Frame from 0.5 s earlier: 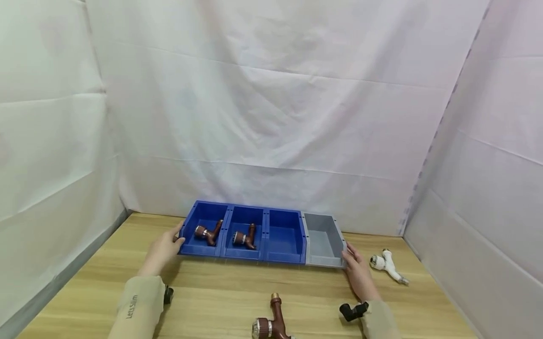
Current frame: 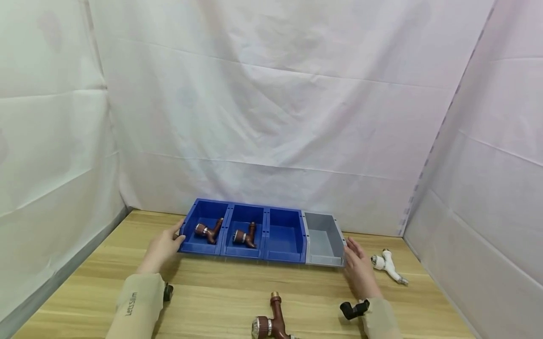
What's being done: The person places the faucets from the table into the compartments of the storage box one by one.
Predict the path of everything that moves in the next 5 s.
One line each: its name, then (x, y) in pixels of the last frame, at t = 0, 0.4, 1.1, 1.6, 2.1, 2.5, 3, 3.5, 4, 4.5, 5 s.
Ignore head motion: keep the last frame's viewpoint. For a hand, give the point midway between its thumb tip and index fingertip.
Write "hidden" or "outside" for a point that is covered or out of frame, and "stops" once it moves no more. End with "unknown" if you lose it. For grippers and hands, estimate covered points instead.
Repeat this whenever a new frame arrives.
right hand: (349, 244) (350, 236) (327, 234) (303, 248) (281, 275) (269, 304) (267, 319) (264, 324) (266, 325) (264, 324) (266, 329)

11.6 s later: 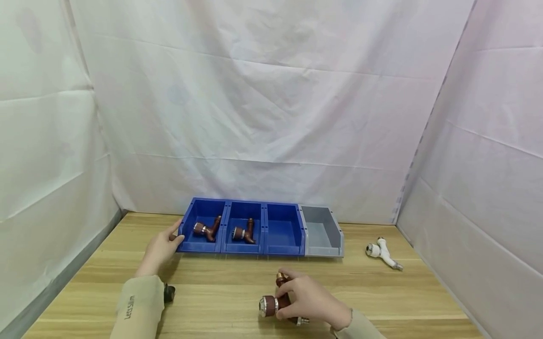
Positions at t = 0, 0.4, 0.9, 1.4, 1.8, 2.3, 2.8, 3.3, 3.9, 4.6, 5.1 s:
brown faucet with chrome trim: (283, 302) (284, 300) (286, 296) (286, 293) (286, 292) (287, 290) (288, 285) (289, 278) (290, 277) (290, 275) (290, 271)
right hand: (276, 311) (277, 309) (278, 305) (279, 303) (280, 301) (280, 299) (281, 292) (282, 285) (282, 284) (282, 282) (283, 278)

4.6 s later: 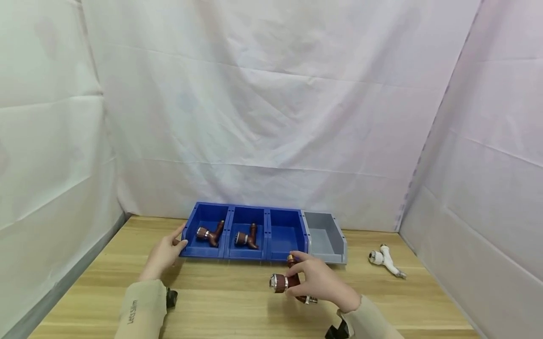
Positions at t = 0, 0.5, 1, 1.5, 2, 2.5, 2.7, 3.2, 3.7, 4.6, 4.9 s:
brown faucet with chrome trim: (294, 281) (293, 277) (295, 272) (295, 268) (296, 265) (295, 263) (296, 262) (295, 262) (295, 259) stops
right hand: (286, 288) (286, 284) (289, 278) (288, 274) (288, 271) (289, 269) (289, 268) (289, 266) (289, 264) stops

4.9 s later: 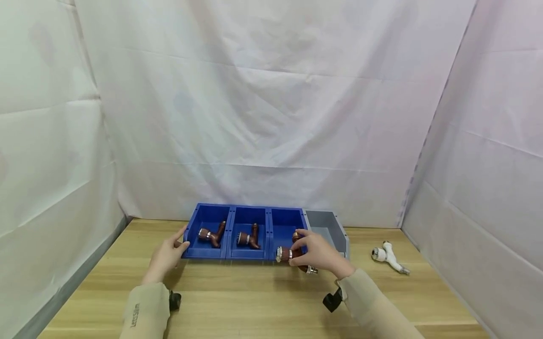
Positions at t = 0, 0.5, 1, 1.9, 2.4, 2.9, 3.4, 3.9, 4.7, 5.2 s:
brown faucet with chrome trim: (297, 254) (297, 253) (298, 253) (297, 251) (297, 249) (297, 247) (296, 246) (295, 244) stops
right hand: (290, 260) (290, 259) (291, 258) (290, 256) (290, 255) (290, 253) (290, 251) (289, 250) stops

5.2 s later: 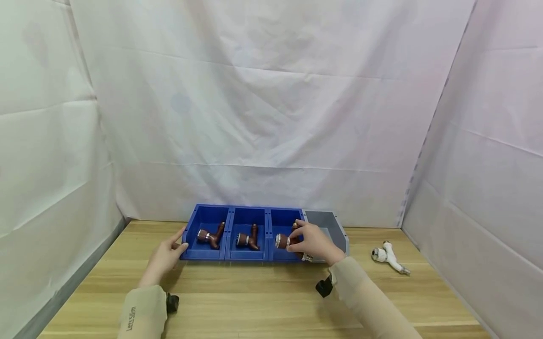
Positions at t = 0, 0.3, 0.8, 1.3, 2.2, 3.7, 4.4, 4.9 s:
brown faucet with chrome trim: (294, 242) (294, 241) (294, 239) (293, 237) (293, 235) (293, 228) stops
right hand: (288, 247) (288, 245) (288, 244) (287, 242) (287, 239) (287, 232) stops

